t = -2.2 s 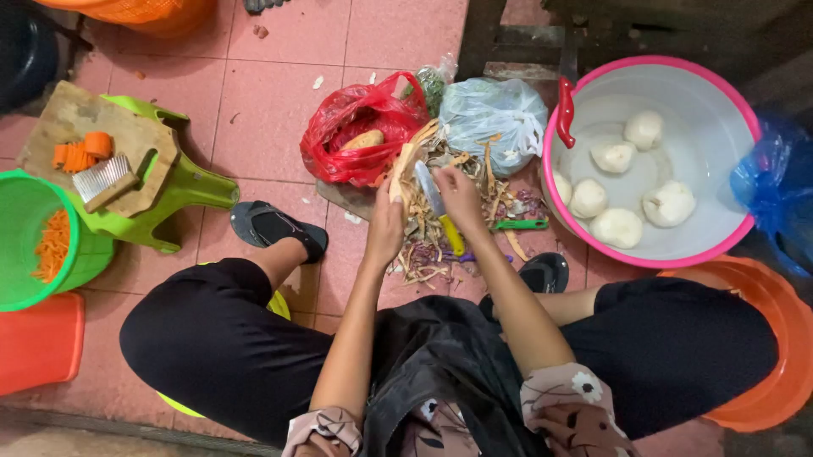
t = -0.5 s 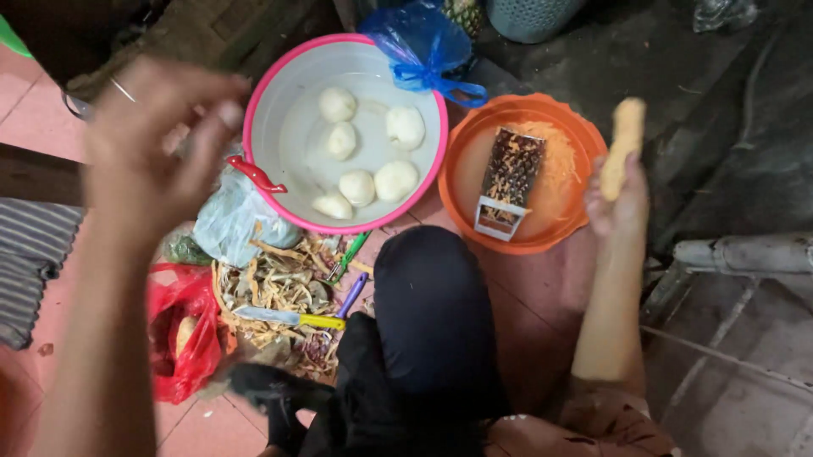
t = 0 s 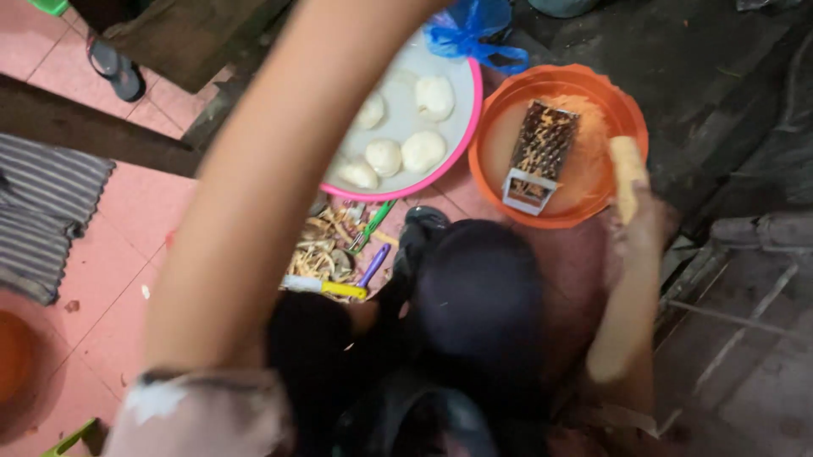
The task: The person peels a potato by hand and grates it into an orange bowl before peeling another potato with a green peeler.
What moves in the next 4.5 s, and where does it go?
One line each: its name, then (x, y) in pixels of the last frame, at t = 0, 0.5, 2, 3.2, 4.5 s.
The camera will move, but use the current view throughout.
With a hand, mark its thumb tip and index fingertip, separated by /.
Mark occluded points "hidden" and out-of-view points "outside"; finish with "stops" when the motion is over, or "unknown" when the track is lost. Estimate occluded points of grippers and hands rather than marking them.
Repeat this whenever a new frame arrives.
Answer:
peeled sweet potato: (629, 178) (622, 126) (486, 148) (476, 86) (480, 123)
metal box grater: (540, 155) (540, 155) (473, 137) (469, 143) (477, 143)
right hand: (639, 179)/(624, 183) (633, 128)/(628, 127) (484, 153)/(500, 139) (477, 97)/(485, 83) (477, 135)/(485, 119)

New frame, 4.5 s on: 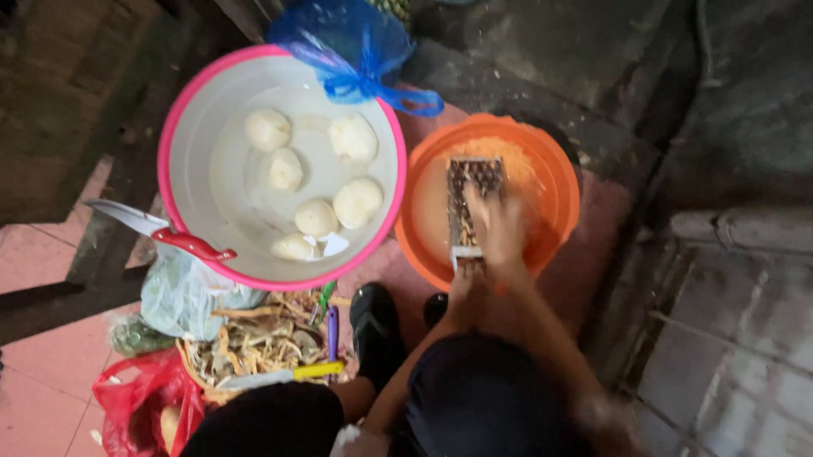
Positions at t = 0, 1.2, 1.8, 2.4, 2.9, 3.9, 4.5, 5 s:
peeled sweet potato: (478, 203) (484, 223) (492, 202) (476, 171) (471, 185) (479, 166) (480, 235) (479, 232)
metal box grater: (473, 209) (465, 211) (462, 208) (465, 211) (463, 228) (466, 216) stops
right hand: (476, 217)/(482, 198) (485, 229)/(499, 218) (496, 215)/(509, 207) (474, 183)/(485, 165) (476, 193)/(482, 180) (482, 177)/(491, 161) (479, 245)/(479, 222) (480, 234)/(489, 220)

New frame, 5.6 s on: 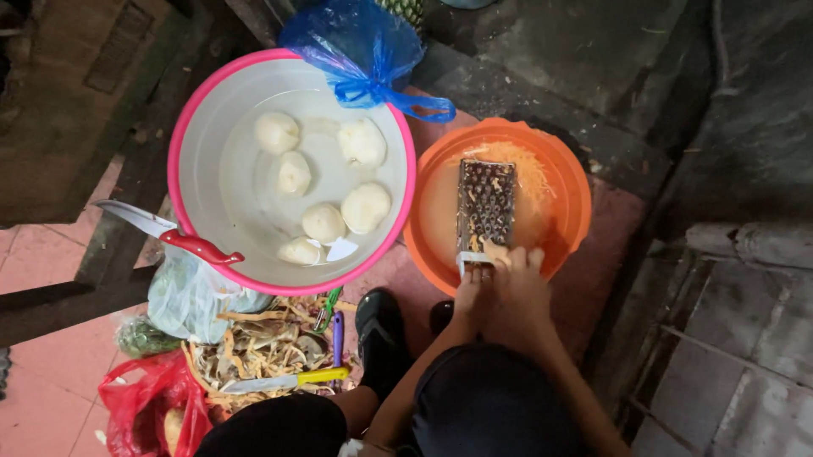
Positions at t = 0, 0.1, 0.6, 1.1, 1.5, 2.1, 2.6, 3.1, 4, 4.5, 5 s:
peeled sweet potato: (498, 253) (496, 238) (504, 239) (499, 255) (538, 166) hidden hidden (559, 232) (573, 247) (586, 234) (588, 262)
metal box grater: (484, 211) (484, 218) (494, 211) (489, 218) (484, 212) (522, 163) (460, 195) (483, 226) (467, 234) (465, 246) (460, 247)
left hand: (496, 287)/(491, 271) (496, 288)/(490, 270) (499, 287)/(492, 271) (499, 293)/(491, 272) (513, 273)/(494, 262) (548, 140)/(504, 152) (454, 177)/(431, 194) (494, 216)/(476, 218) (494, 257)/(476, 260) (479, 303)/(467, 303) (474, 302)/(463, 290)
right hand: (499, 254)/(510, 241) (494, 239)/(503, 231) (501, 244)/(513, 231) (497, 253)/(508, 239) (548, 165)/(557, 162) (525, 169)/(520, 151) (473, 217)/(464, 201) (576, 232)/(579, 222) (582, 247)/(581, 241) (608, 237)/(581, 240) (598, 271)/(597, 273)

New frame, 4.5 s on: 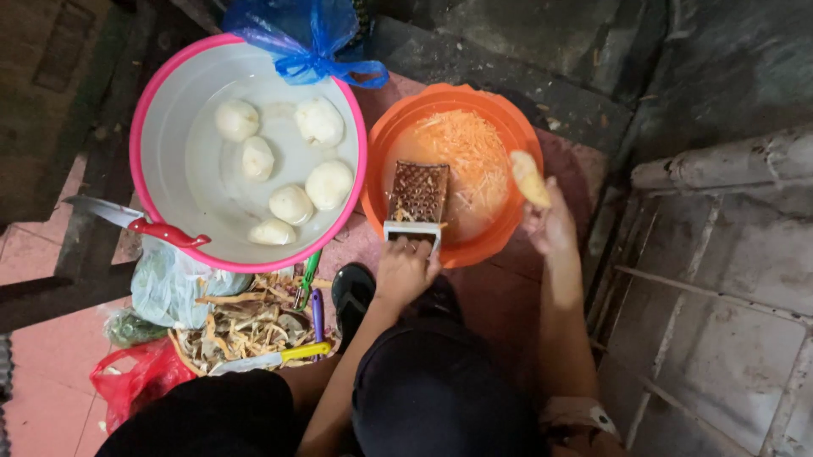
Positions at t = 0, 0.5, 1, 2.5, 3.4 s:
peeled sweet potato: (530, 179) (546, 212) stops
left hand: (434, 255)/(423, 257) (426, 253)/(416, 244) (380, 212)/(375, 211) (361, 214)/(362, 213) (376, 221)/(374, 220)
right hand: (551, 180)/(528, 186) (557, 219)/(557, 222) (497, 195)/(494, 193) (492, 159)/(485, 160) (469, 195)/(472, 193)

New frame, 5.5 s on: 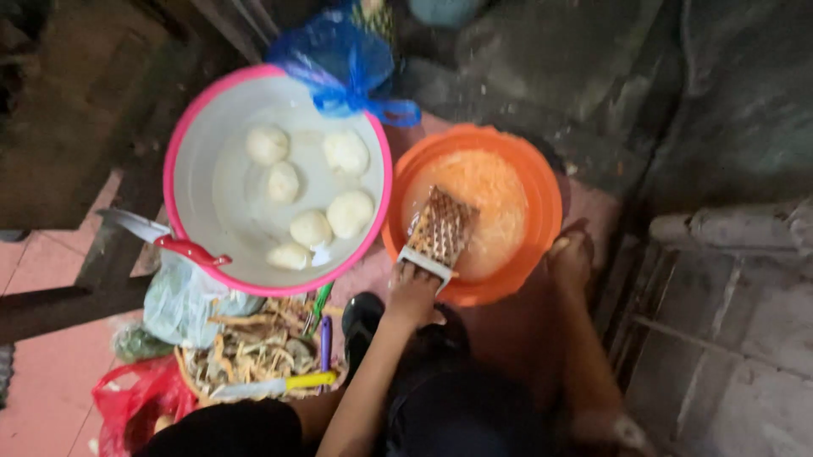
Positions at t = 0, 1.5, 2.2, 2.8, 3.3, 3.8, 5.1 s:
peeled sweet potato: (559, 246) (518, 187) (516, 200) (483, 216) (455, 187) (462, 173) (458, 240)
metal box grater: (437, 236) (441, 220) (465, 207) (471, 203) (456, 202) (463, 208) (456, 212)
left hand: (441, 299)/(446, 262) (464, 277)/(454, 261) (476, 269)/(468, 265) (490, 285)/(474, 266) (487, 276)/(475, 265) (486, 286)/(475, 262) (486, 291)/(473, 268)
right hand: (556, 231)/(562, 222) (539, 192)/(518, 189) (541, 194)/(515, 204) (485, 220)/(500, 212) (459, 195)/(466, 185) (467, 192)/(475, 174) (473, 244)/(472, 220)

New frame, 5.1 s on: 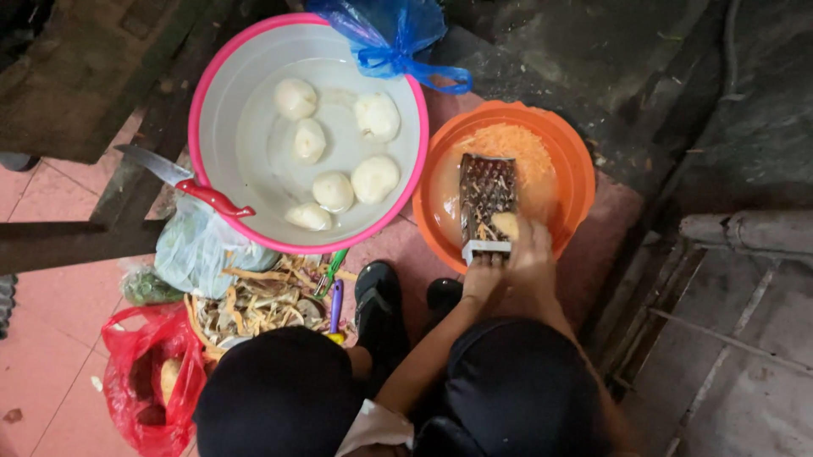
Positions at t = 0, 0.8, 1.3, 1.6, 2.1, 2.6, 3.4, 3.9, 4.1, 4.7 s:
peeled sweet potato: (506, 226) (505, 234) (496, 214) (494, 229) (502, 177) (501, 180) (484, 185) (484, 188) (486, 191) (480, 229)
metal box grater: (486, 206) (482, 209) (478, 211) (485, 209) (488, 222) (492, 221) (483, 206) (483, 207) (484, 220) (476, 213)
left hand: (510, 286)/(499, 262) (501, 287)/(495, 259) (507, 291)/(492, 269) (501, 280)/(489, 268) (496, 276)/(492, 276) (517, 280)/(501, 281) (500, 279)/(490, 280) (501, 276)/(491, 279) (510, 282)/(494, 281) (490, 278)/(483, 272)
right hand: (513, 234)/(516, 210) (504, 249)/(513, 221) (496, 219)/(510, 213) (489, 233)/(503, 223) (498, 176)/(510, 172) (505, 190)/(517, 181) (484, 194)/(494, 184) (480, 195)/(492, 190) (488, 191)/(503, 187) (480, 216)/(494, 215)

